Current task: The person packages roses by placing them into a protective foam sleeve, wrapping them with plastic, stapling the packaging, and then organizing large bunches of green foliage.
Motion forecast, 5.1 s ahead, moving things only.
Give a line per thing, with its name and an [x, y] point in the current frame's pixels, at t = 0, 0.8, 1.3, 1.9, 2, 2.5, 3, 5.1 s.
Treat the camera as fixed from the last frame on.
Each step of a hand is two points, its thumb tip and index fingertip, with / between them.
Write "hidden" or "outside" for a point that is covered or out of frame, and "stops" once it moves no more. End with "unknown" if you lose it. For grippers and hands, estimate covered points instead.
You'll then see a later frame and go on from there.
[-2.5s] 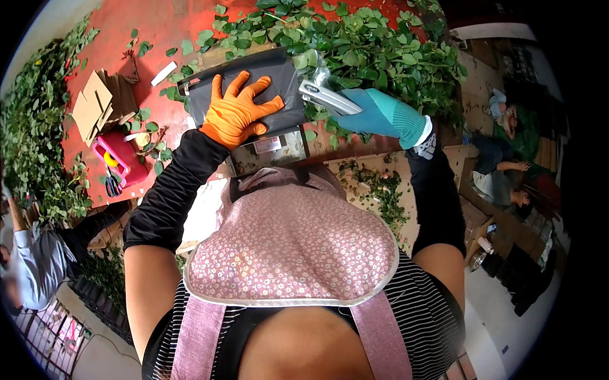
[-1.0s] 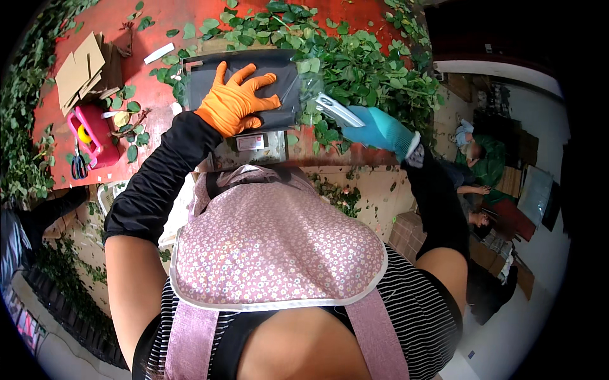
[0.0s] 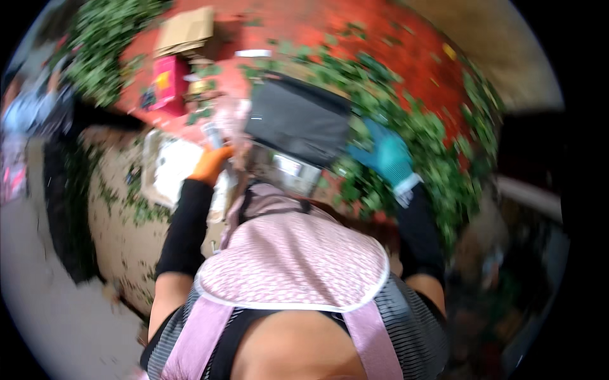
silver plier stapler: [213, 139] [235, 115] [235, 115] [235, 115] [235, 115] [235, 115] [235, 115] hidden
strip of clear tape: hidden hidden [172, 148] [330, 135] [352, 130] [338, 160] [343, 172] hidden
left hand: [237, 148]/[237, 140] [167, 101]/[171, 103] [173, 177]/[178, 181] [293, 176]/[295, 184] [330, 162]/[331, 173] [340, 186]/[343, 196] [343, 177]/[345, 190] [251, 157]/[255, 154]
right hand: [357, 151]/[370, 121] [239, 161]/[235, 143] [172, 115]/[170, 116] [362, 92]/[352, 86] [376, 92]/[366, 91] [355, 125]/[355, 124] [349, 215]/[351, 208] [338, 197]/[329, 186]

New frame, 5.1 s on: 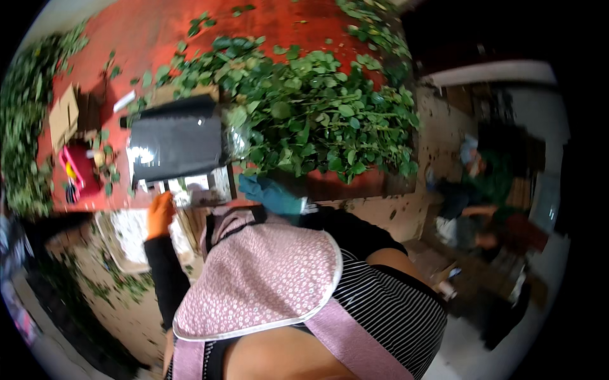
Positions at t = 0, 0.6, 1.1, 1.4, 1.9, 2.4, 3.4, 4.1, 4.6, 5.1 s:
rose bouquet in dark wrapping: [245, 131] [250, 131] [107, 116] [90, 159] [156, 332] [223, 352] [242, 349] hidden hidden hidden
left hand: [166, 197]/[169, 192] [141, 168]/[139, 144] [131, 261]/[112, 250] [219, 277]/[219, 278] [285, 265]/[292, 263] [294, 305]/[297, 299] [213, 262]/[217, 255] [174, 236]/[172, 233] [231, 230]/[229, 226] [410, 150]/[416, 146]
right hand: [257, 184]/[243, 178] [269, 159]/[260, 144] [173, 93]/[177, 77] [96, 148]/[88, 136] [147, 297]/[143, 305] [213, 335]/[215, 334] [242, 310]/[246, 306] [282, 259]/[281, 255] [373, 211]/[366, 204] [390, 155]/[391, 149]

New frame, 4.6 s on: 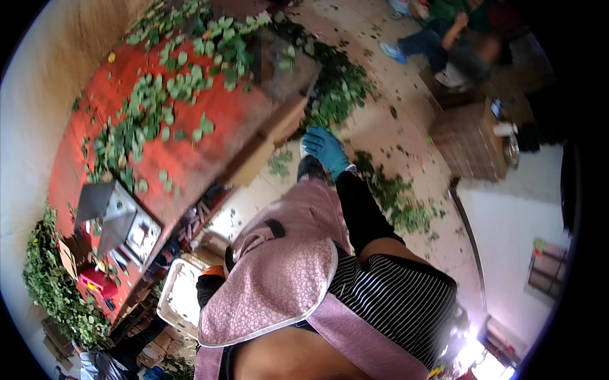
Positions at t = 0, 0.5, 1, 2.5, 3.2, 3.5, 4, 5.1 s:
large bundle of roses with white foam sleeves: [333, 81] [333, 81] [288, 72] [333, 46] outside outside [52, 116] [66, 124]
green plastic tie strap: hidden hidden hidden hidden outside outside [72, 115] [64, 151]
left hand: [219, 256]/[218, 253] [286, 44]/[288, 35] [286, 54]/[292, 42] [309, 53]/[312, 46] outside [127, 27]/[133, 14] [77, 152]/[69, 150] [96, 295]/[95, 294]
right hand: [317, 129]/[305, 130] [300, 67]/[296, 63] [280, 77]/[281, 77] [346, 13]/[355, 21] unknown

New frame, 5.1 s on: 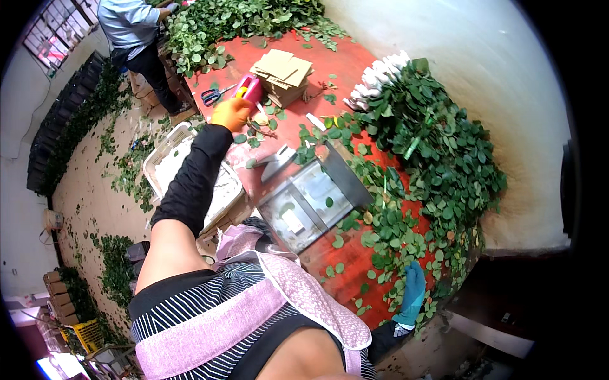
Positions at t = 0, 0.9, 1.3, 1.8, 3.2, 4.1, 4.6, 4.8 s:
blue-handled scissors: [215, 95] [200, 94] [363, 152] [429, 173] [437, 139] [407, 226] [399, 179] [370, 187]
green plastic tie strap: [412, 147] [412, 147] [412, 147] [414, 141] [423, 126] [195, 127] hidden hidden
left hand: [244, 111]/[245, 105] [205, 79]/[212, 84] [379, 131]/[380, 135] [417, 134]/[416, 131] [419, 136]/[414, 130] [162, 146]/[163, 143] [206, 157]/[220, 131] [346, 176]/[390, 164]
right hand: [410, 270]/[411, 261] [315, 137]/[325, 122] [364, 158]/[378, 153] [427, 182]/[423, 175] [438, 145]/[434, 154] [408, 233]/[405, 236] [410, 182]/[399, 188] [382, 194]/[373, 199]

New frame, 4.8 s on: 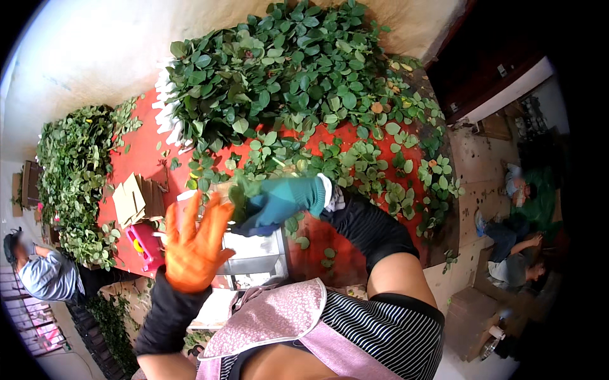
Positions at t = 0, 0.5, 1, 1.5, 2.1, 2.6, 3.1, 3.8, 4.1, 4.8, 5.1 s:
large bundle of roses with white foam sleeves: [274, 74] [274, 74] [262, 76] [272, 103] [278, 105] [287, 91] [278, 96] [271, 101] [276, 115] [277, 110] [277, 111]
blue-handled scissors: [240, 226] [279, 168] [287, 45] [286, 103] [322, 163] [334, 75] [319, 114] [270, 97] [290, 148] [261, 123] [279, 79]
left hand: [216, 248]/[216, 207] [270, 169]/[274, 150] [230, 123]/[217, 87] [206, 143]/[191, 104] [195, 132]/[182, 107] [170, 123]/[166, 119] [158, 132]/[156, 122] [199, 161]/[183, 147] [200, 165]/[188, 148] [202, 171]/[202, 160] [195, 161]/[197, 155]
right hand: [246, 230]/[254, 229] [284, 189]/[280, 153] [281, 40]/[289, 40] [285, 94]/[294, 89] [332, 168]/[330, 161] [341, 81]/[337, 83] [329, 112]/[327, 109] [277, 97]/[285, 99] [305, 142]/[299, 134] [276, 112]/[275, 108] [288, 92]/[291, 88]

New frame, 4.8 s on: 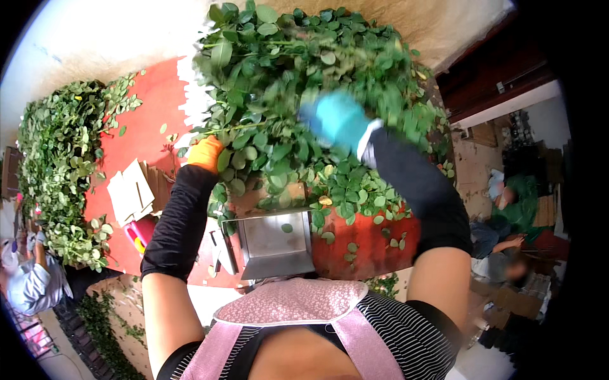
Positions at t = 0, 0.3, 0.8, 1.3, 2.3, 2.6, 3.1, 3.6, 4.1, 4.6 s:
large bundle of roses with white foam sleeves: [304, 100] [307, 101] [317, 107] [316, 98] [309, 104] [301, 104] [306, 98] [306, 103] [313, 105] [313, 104]
blue-handled scissors: [304, 113] [331, 72] [352, 152] [354, 25] [315, 74] [326, 40] [301, 105] [304, 61] [294, 78] [323, 44]
left hand: [222, 156]/[222, 144] [217, 145]/[220, 139] [235, 146]/[238, 131] [274, 70]/[288, 49] [220, 148]/[228, 131] [222, 148]/[229, 126] [250, 107]/[253, 61] [241, 112]/[244, 79] [230, 73]/[210, 35] [116, 111]/[119, 99]
right hand: [323, 104]/[321, 100] [340, 87]/[341, 83] [356, 147]/[357, 144] [355, 30]/[357, 26] [325, 72]/[330, 72] [327, 38]/[338, 39] [310, 89]/[319, 87] [305, 67]/[313, 67] [306, 62]/[313, 64] [325, 50]/[325, 50]

